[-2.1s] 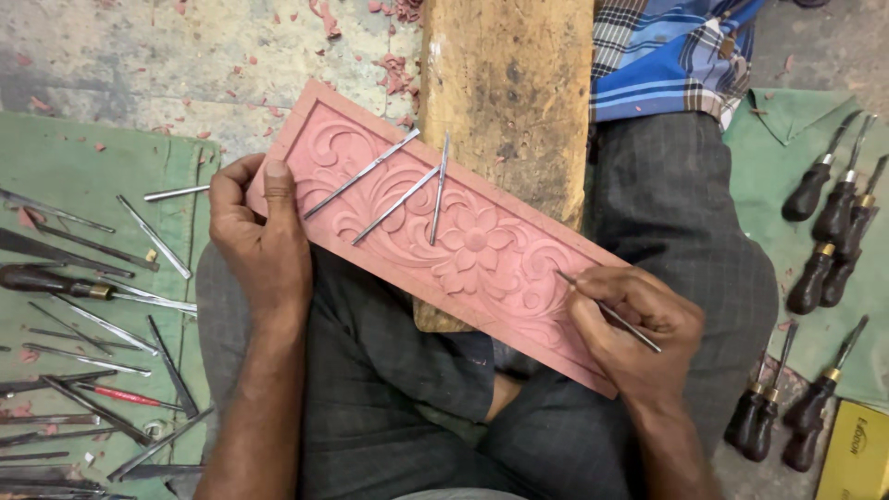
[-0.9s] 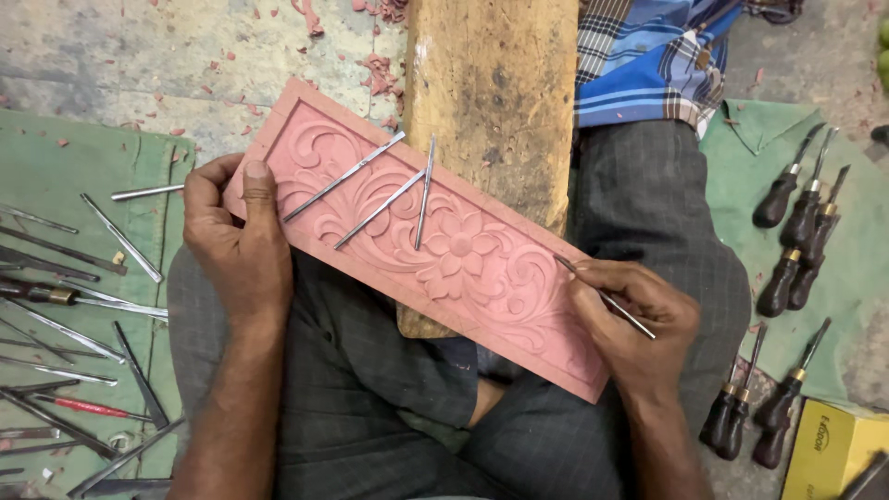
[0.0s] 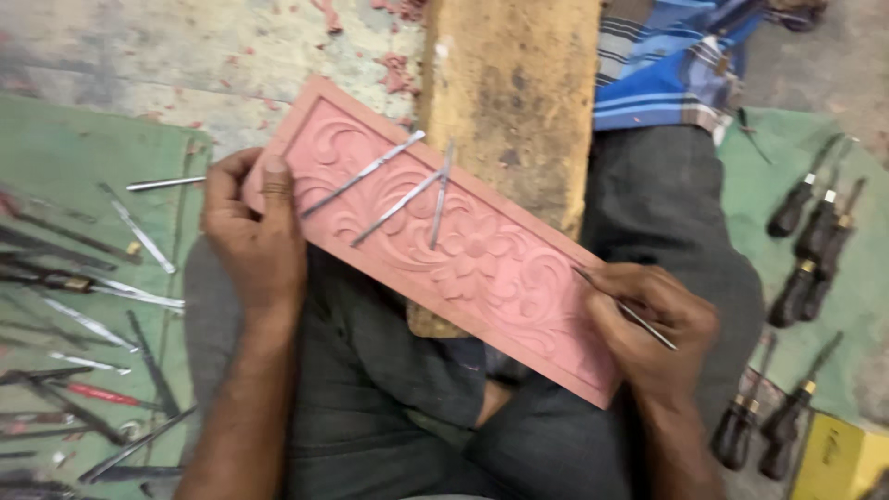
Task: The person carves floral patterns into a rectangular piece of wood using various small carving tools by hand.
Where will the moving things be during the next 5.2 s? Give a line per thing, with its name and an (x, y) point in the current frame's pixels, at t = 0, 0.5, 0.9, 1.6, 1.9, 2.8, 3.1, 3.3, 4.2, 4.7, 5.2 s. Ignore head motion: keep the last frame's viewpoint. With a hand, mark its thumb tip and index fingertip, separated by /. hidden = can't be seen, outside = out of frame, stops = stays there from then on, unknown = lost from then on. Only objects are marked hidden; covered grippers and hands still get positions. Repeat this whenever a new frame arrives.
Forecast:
pink carved wooden panel: (456, 242) (450, 239) (445, 241) (440, 314) stops
thin metal carving tool: (625, 308) (558, 304) (539, 321) (521, 342) (505, 336) (506, 350) (504, 347) (500, 338) (543, 260) (528, 259) (533, 258)
left hand: (273, 156)/(263, 156) (266, 162)/(260, 160) (265, 168)/(253, 166) (246, 375)/(215, 348) (240, 380)/(211, 352) (241, 377)/(211, 352) stops
right hand: (599, 292)/(606, 281) (537, 287)/(541, 275) (518, 295)/(527, 286) (497, 317)/(510, 313) (483, 316)/(495, 312) (480, 322)/(491, 320) (479, 318)/(494, 320) (477, 318)/(491, 315) (517, 262)/(514, 245) (503, 268)/(500, 254) (508, 266)/(507, 252)

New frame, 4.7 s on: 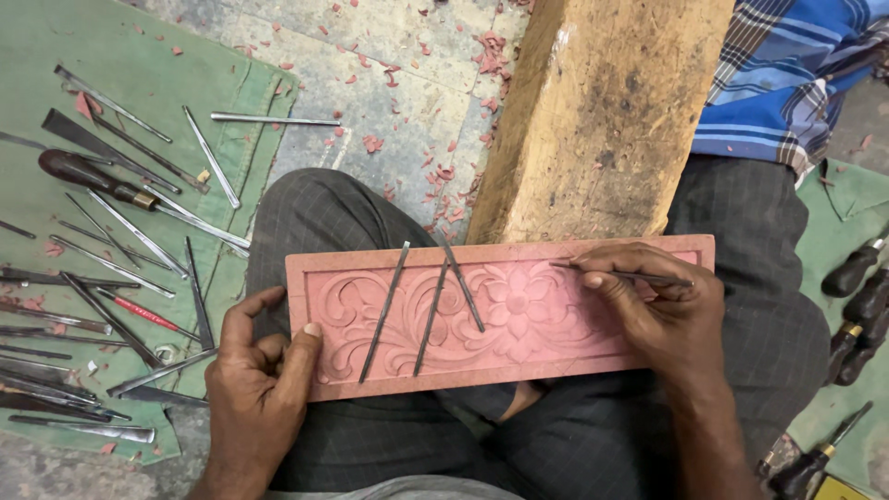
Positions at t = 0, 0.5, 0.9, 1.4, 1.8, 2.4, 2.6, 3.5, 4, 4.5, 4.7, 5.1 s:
pink carved wooden panel: (506, 315) (505, 314) (506, 314) (507, 309) (504, 309) (520, 303) (531, 303) (521, 285) (521, 286) (532, 294) (524, 297) (543, 290)
thin metal carving tool: (621, 274) (627, 274) (632, 274) (647, 266) (639, 264) (709, 253) (755, 307) (570, 261) (578, 265) (574, 264) (625, 281) (633, 337)
left hand: (309, 328)/(281, 299) (308, 328)/(279, 298) (309, 327)/(279, 297) (311, 328)/(281, 298) (311, 326)/(280, 294) (312, 320)/(283, 286) (304, 311)/(256, 276) (317, 211)/(301, 191) (319, 209)/(300, 187) (349, 210)/(322, 175) (328, 216)/(311, 175) (310, 225)/(301, 197)
right hand: (590, 277)/(591, 264) (597, 277)/(600, 263) (601, 277)/(603, 265) (611, 268)/(612, 255) (610, 267)/(610, 255) (675, 263)/(674, 244) (713, 293)/(708, 283) (543, 260)/(540, 247) (549, 260)/(547, 251) (551, 265)/(549, 249) (592, 281)/(589, 265) (592, 352)/(586, 339)

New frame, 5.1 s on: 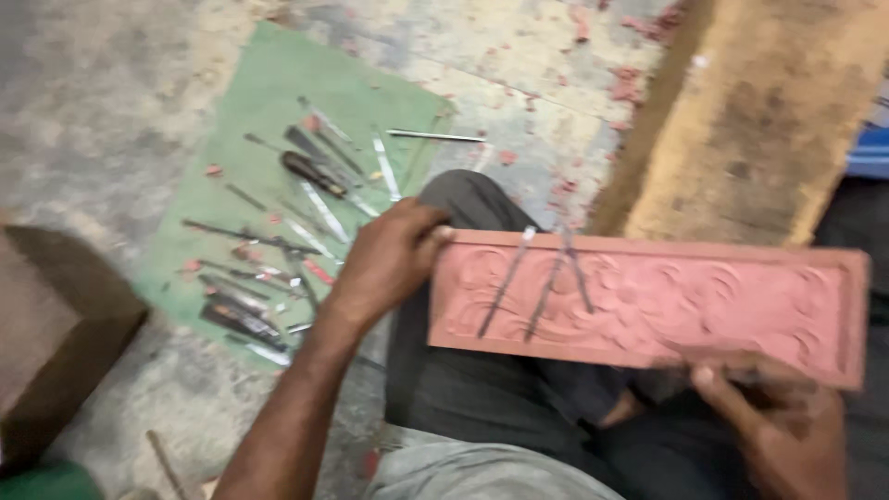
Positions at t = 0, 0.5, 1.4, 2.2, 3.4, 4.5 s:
pink carved wooden panel: (636, 303) (674, 236) (737, 222) (737, 222) (690, 250) (685, 246)
thin metal carving tool: (743, 378) (821, 282) outside (868, 390) (784, 326) (779, 328)
bunch of three thin steel chisels: (545, 285) (545, 285) (680, 317) (693, 266) (694, 178) (694, 178)
left hand: (446, 231)/(441, 212) (515, 338)/(499, 314) (646, 293)/(654, 287) (653, 270)/(661, 264) (684, 142)/(680, 90) (670, 162)/(668, 109)
right hand: (695, 389)/(688, 376) (804, 280)/(798, 275) outside (830, 363)/(837, 354) (763, 302)/(777, 292) (756, 306)/(768, 297)

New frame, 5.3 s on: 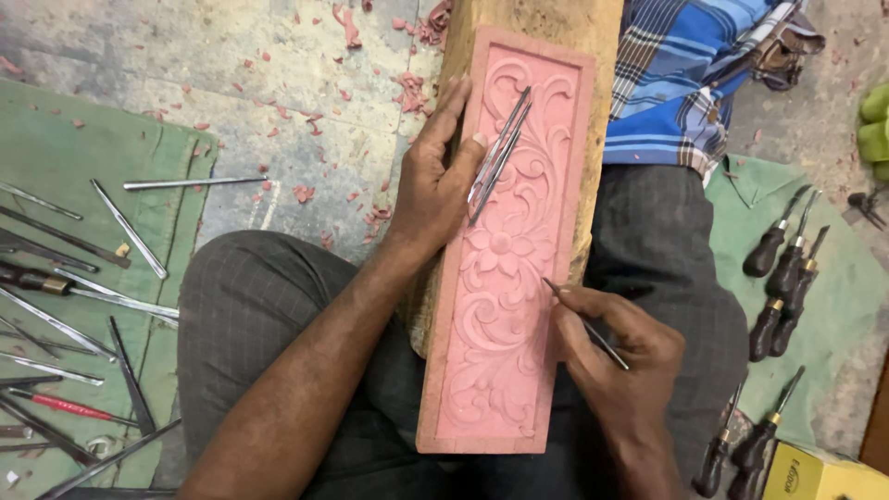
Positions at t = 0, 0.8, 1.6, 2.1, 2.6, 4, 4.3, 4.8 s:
thin metal carving tool: (586, 324) (595, 328) (594, 333) (590, 326) (602, 352) (555, 315) (544, 312) (552, 309)
right hand: (568, 313)/(572, 297) (576, 314)/(577, 298) (575, 319)/(578, 301) (569, 312)/(573, 295) (576, 330)/(579, 310) (530, 307)/(527, 286) (517, 309)/(515, 290) (526, 304)/(520, 287)

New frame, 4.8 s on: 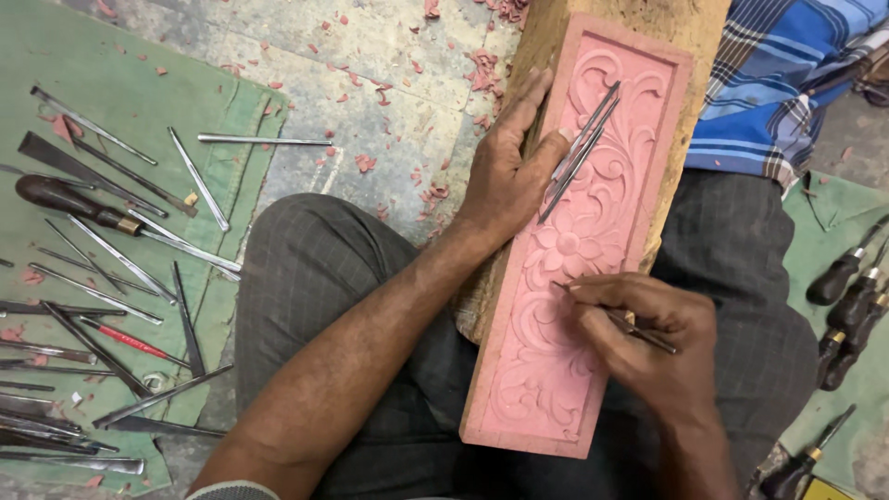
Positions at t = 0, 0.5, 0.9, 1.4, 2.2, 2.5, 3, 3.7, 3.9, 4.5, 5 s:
thin metal carving tool: (614, 317) (611, 307) (600, 316) (573, 325) (575, 327) (573, 322) (578, 329) (574, 325) (573, 326) (574, 327) (571, 339)
left hand: (559, 138)/(544, 73) (559, 138)/(545, 73) (558, 133)/(541, 68) (531, 129)/(506, 65) (533, 129)/(510, 66) (532, 129)/(508, 67) (532, 132)/(510, 69) (533, 131)/(510, 68) (534, 126)/(510, 64) stops
right hand: (586, 308)/(582, 290) (588, 302)/(582, 286) (572, 306)/(575, 285) (550, 302)/(562, 290) (549, 303)/(559, 286) (550, 297)/(559, 284) (555, 306)/(563, 289) (549, 303)/(557, 288) (548, 302)/(556, 289) (549, 307)/(559, 289) (549, 313)/(553, 297)

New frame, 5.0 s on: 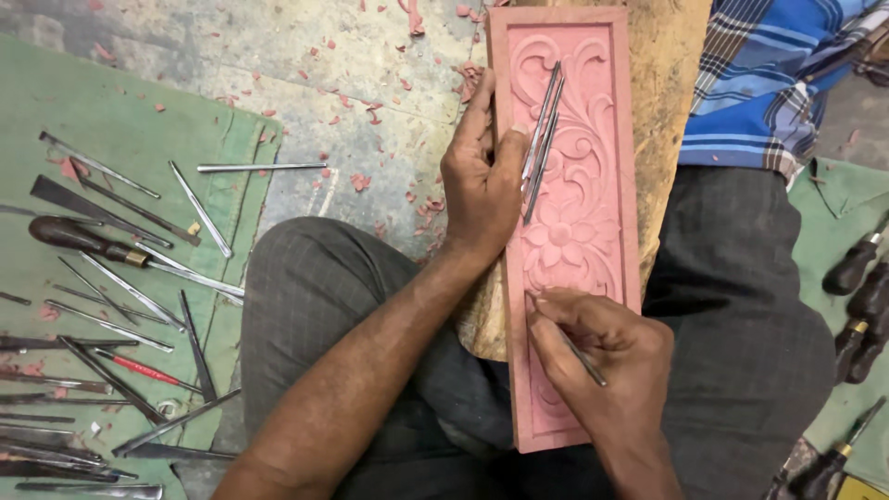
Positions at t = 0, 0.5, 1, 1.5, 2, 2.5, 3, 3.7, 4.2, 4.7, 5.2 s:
thin metal carving tool: (567, 339) (567, 325) (578, 327) (569, 325) (571, 322) (563, 316) (567, 324) (578, 328) (568, 350) (571, 370) (603, 336)
left hand: (515, 130)/(488, 67) (515, 135)/(489, 71) (517, 131)/(493, 68) (514, 135)/(489, 70) (514, 134)/(488, 69) (517, 136)/(492, 72) (518, 132)/(492, 68) (520, 134)/(494, 71) (518, 132)/(490, 69) (515, 133)/(487, 70) (503, 140)/(472, 84)
right hand: (544, 314)/(547, 298) (542, 303)/(548, 287) (550, 304)/(550, 291) (544, 302)/(547, 286) (547, 306)/(547, 291) (543, 297)/(541, 288) (545, 307)/(549, 289) (548, 313)/(552, 299) (542, 321)/(552, 308) (540, 333)/(548, 317) (569, 313)/(573, 297)

